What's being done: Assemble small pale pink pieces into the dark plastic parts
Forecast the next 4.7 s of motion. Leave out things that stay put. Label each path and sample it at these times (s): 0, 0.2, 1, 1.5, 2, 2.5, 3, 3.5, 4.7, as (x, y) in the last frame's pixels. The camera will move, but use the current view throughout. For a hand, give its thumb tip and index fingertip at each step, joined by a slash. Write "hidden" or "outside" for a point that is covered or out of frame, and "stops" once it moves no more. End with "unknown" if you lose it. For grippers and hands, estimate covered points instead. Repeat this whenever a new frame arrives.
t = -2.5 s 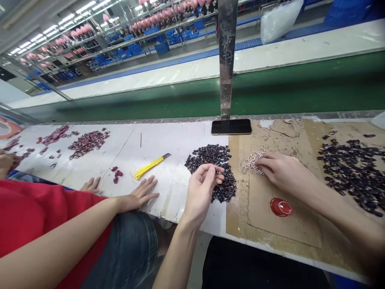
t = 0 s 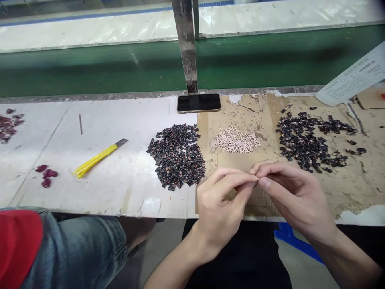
small dark plastic part: hidden hidden (219, 186) (219, 185) (256, 190) (262, 196) (228, 186) (233, 187) (261, 201)
small pale pink piece: hidden hidden (249, 184) (249, 184) (279, 189) (272, 193) (255, 185) (253, 184) (270, 201)
left hand: (253, 180)/(261, 182) (253, 185)/(262, 186) (222, 190)/(221, 188) (221, 191)/(220, 188) (258, 191)/(254, 190) (264, 194)/(256, 190) (229, 185)/(224, 184) (234, 186)/(230, 188) (262, 197)/(253, 195)
right hand: (257, 180)/(257, 179) (257, 184)/(257, 186) (255, 185)/(253, 183) (254, 185)/(254, 185) (277, 188)/(277, 192) (273, 192)/(274, 199) (259, 187)/(257, 186) (256, 185)/(254, 184) (270, 200)/(272, 204)

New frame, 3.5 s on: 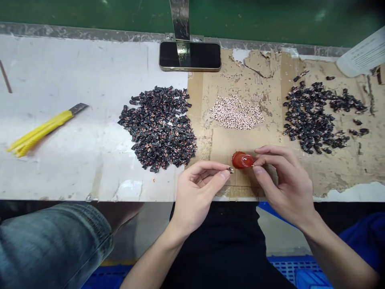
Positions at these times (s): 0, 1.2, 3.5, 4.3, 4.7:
small dark plastic part: (230, 170) (272, 192) hidden hidden hidden
small pale pink piece: (251, 166) (284, 192) hidden hidden hidden
left hand: (233, 170)/(227, 171) (275, 188)/(261, 183) (158, 110)/(168, 113) (154, 110)/(168, 110) (153, 104)/(166, 100)
right hand: (255, 167)/(253, 166) (283, 190)/(288, 197) (271, 111)/(269, 111) (228, 114)/(220, 121) (230, 113)/(220, 121)

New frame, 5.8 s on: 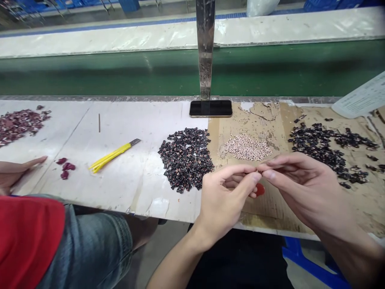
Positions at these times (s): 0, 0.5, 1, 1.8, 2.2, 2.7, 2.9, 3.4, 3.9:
small dark plastic part: hidden hidden hidden (246, 193) (233, 192) (233, 192) (258, 197) (272, 208) (272, 208)
small pale pink piece: hidden (261, 181) (262, 187) (279, 197) (263, 193) (265, 194) (284, 198) (279, 208) (276, 211)
left hand: (264, 173)/(263, 172) (263, 184)/(264, 188) (262, 187)/(268, 195) (250, 200)/(251, 197) (238, 196)/(238, 191) (237, 195)/(240, 189) (257, 199)/(260, 193) (272, 206)/(270, 200) (273, 209)/(269, 202)
right hand: (262, 175)/(267, 165) (261, 182)/(268, 178) (262, 190)/(262, 187) (275, 199)/(276, 201) (266, 197)/(266, 195) (269, 197)/(268, 195) (282, 199)/(283, 200) (279, 208)/(281, 210) (274, 212)/(274, 212)

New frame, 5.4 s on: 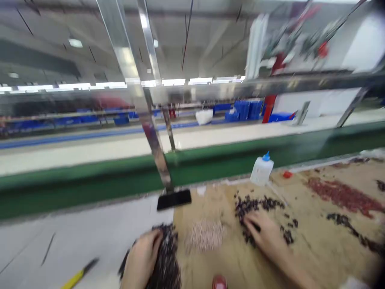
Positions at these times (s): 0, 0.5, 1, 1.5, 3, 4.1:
small dark plastic part: hidden (167, 261) (171, 267) (173, 274) hidden outside
small pale pink piece: hidden hidden hidden hidden (213, 281) outside
left hand: (173, 220)/(171, 224) (167, 256)/(167, 256) (171, 260)/(171, 259) (174, 270)/(172, 269) (212, 276)/outside outside
right hand: (252, 218)/(248, 222) (200, 236)/(197, 232) (203, 231)/(202, 237) (206, 229)/(203, 237) (215, 285)/(211, 282) outside/(226, 288)

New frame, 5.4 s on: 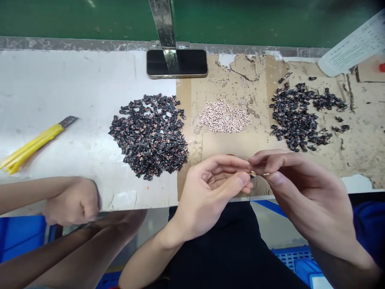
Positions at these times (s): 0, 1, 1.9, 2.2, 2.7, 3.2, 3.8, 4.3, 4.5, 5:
small pale pink piece: (266, 174) (259, 182) hidden hidden hidden hidden hidden hidden hidden hidden
small dark plastic part: hidden hidden hidden hidden hidden (154, 123) (149, 128) (180, 143) (217, 153) hidden
left hand: (262, 177)/(248, 170) (260, 182)/(257, 172) (260, 181)/(244, 165) (186, 133)/(183, 113) (156, 123)/(162, 126) (153, 125)/(155, 123) (146, 129)/(153, 128) (182, 144)/(193, 138) (213, 154)/(222, 145) (225, 161)/(238, 157)
right hand: (263, 174)/(263, 176) (259, 182)/(259, 183) (248, 188)/(252, 185) unknown

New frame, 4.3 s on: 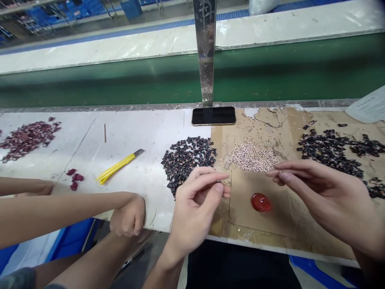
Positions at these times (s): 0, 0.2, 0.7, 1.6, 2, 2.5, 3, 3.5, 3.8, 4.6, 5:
small dark plastic part: (221, 182) (249, 193) hidden hidden hidden (244, 206) (238, 205) (260, 210) (275, 214) stops
small pale pink piece: hidden (274, 189) (270, 193) (263, 201) (271, 212) (285, 214) (268, 209) (290, 214) (287, 214) (280, 216) (277, 216)
left hand: (222, 182)/(231, 180) (246, 194)/(254, 188) (257, 202)/(269, 200) (255, 201)/(261, 203) (265, 213)/(269, 219) (248, 213)/(249, 204) (238, 210)/(242, 206) (259, 216)/(263, 211) (276, 219)/(273, 208) (275, 221)/(272, 210) (278, 221)/(270, 211)
right hand: (278, 178)/(274, 171) (274, 194)/(271, 181) (270, 202)/(262, 186) (266, 207)/(258, 196) (272, 214)/(273, 213) (285, 219)/(285, 218) (275, 213)/(272, 212) (288, 215)/(288, 217) (286, 212)/(285, 217) (280, 215)/(279, 219) (280, 217)/(279, 221)

